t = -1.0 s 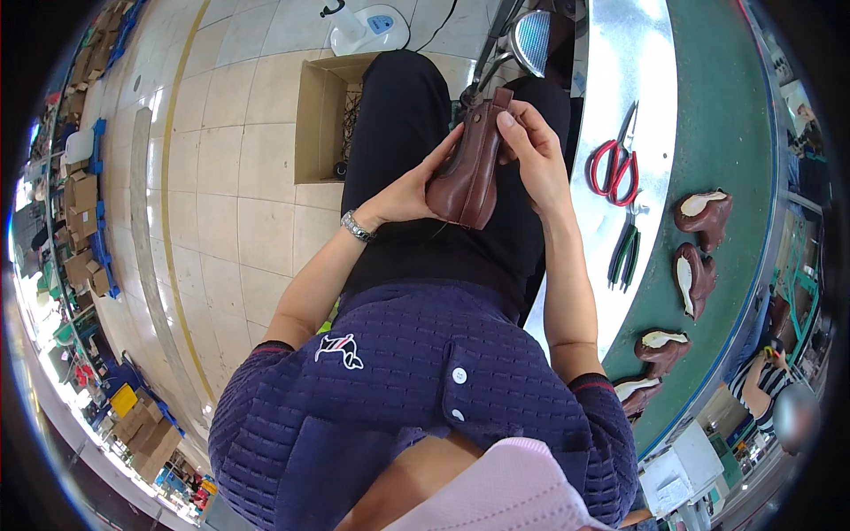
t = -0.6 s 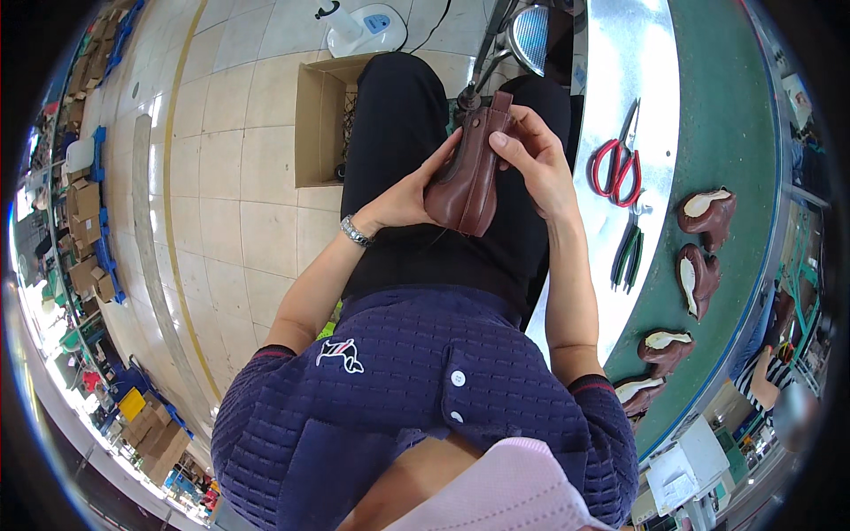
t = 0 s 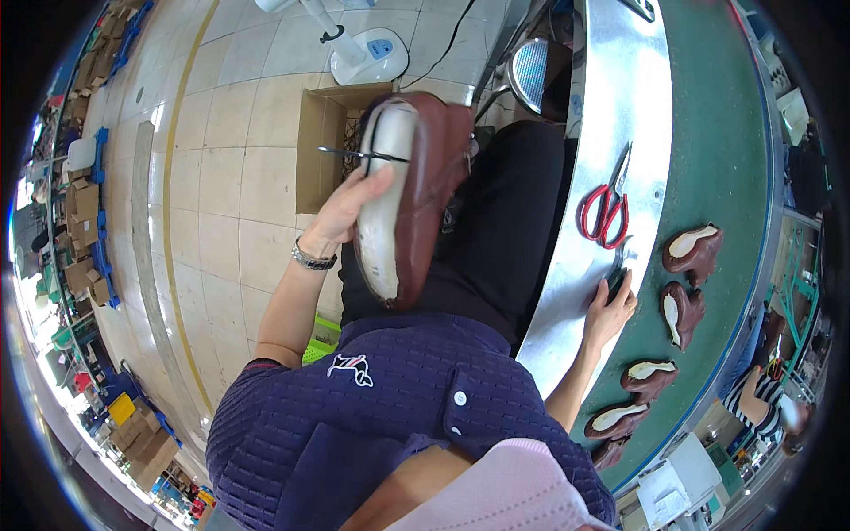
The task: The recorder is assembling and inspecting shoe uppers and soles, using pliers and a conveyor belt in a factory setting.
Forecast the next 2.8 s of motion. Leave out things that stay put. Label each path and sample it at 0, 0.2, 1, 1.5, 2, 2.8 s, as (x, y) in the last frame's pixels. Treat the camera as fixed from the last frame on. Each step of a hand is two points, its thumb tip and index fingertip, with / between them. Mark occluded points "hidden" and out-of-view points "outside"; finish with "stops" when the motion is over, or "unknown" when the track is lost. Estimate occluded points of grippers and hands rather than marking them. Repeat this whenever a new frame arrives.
brown leather shoe upper on a last: (409, 196) (442, 205) (473, 211) (473, 207) (473, 210) (472, 220)
green-handled lasting pliers: (619, 269) (609, 290) (518, 177) (518, 173) (520, 175) (495, 116)
left hand: (390, 172)/(407, 165) (449, 172)/(449, 160) (480, 135)/(479, 113) (478, 130)/(485, 115) (483, 121)/(487, 115) (476, 143)/(483, 125)
right hand: (601, 282)/(630, 271) (610, 291)/(623, 279) (524, 195)/(529, 161) (519, 193)/(526, 152) (527, 205)/(531, 153) (522, 180)/(515, 108)

